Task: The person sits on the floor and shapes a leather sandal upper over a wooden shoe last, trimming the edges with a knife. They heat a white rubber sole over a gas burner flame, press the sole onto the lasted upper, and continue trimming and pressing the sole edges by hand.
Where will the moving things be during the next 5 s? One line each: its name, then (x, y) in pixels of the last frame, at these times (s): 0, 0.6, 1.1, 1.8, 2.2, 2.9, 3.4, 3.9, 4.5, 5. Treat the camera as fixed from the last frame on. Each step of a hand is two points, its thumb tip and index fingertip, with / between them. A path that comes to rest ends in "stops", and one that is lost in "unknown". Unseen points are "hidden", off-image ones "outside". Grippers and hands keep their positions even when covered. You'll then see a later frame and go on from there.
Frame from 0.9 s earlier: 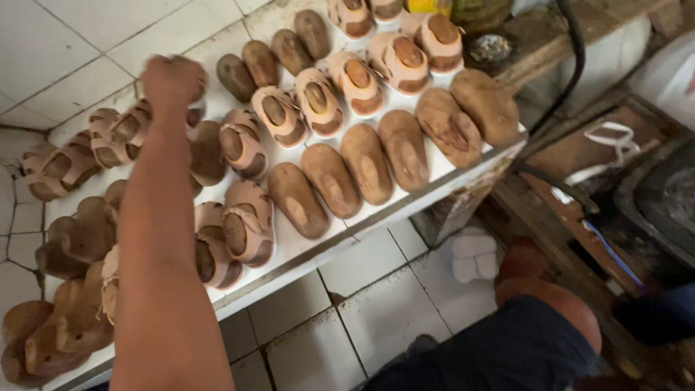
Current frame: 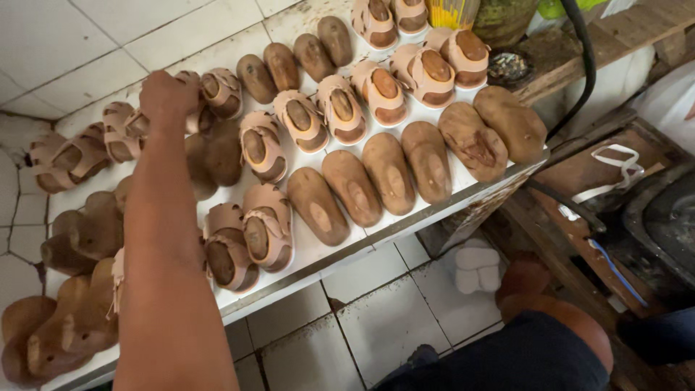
tan sandal upper on wooden last: (189, 98) (418, 331) outside outside outside outside outside outside outside outside
white rubber sole: hidden hidden hidden (487, 273) (469, 261) outside outside outside outside outside
left hand: (189, 74)/(166, 80) (220, 276)/(228, 203) (486, 319)/(488, 306) (490, 275)/(479, 261) (478, 259)/(474, 259) outside outside outside outside outside

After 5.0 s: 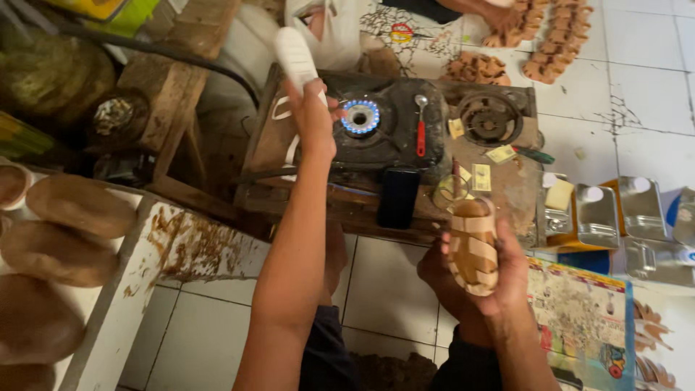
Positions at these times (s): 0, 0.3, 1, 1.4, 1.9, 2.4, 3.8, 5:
tan sandal upper on wooden last: (474, 245) (482, 235) (346, 68) (348, 83) (358, 91) (379, 125) (419, 370) outside
white rubber sole: (299, 65) (350, 106) (294, 131) (292, 133) (310, 135) (307, 134) (389, 347) outside
left hand: (317, 76)/(306, 64) (356, 116)/(332, 84) (277, 116)/(278, 108) (260, 122)/(279, 111) (275, 121)/(302, 112) (275, 118)/(295, 109) (374, 347)/(394, 308) outside/(398, 373)
right hand: (505, 221)/(460, 217) (508, 210)/(477, 203) (338, 68)/(348, 51) (342, 81)/(361, 74) (350, 89)/(364, 83) (373, 107)/(384, 105) outside/(446, 341) outside

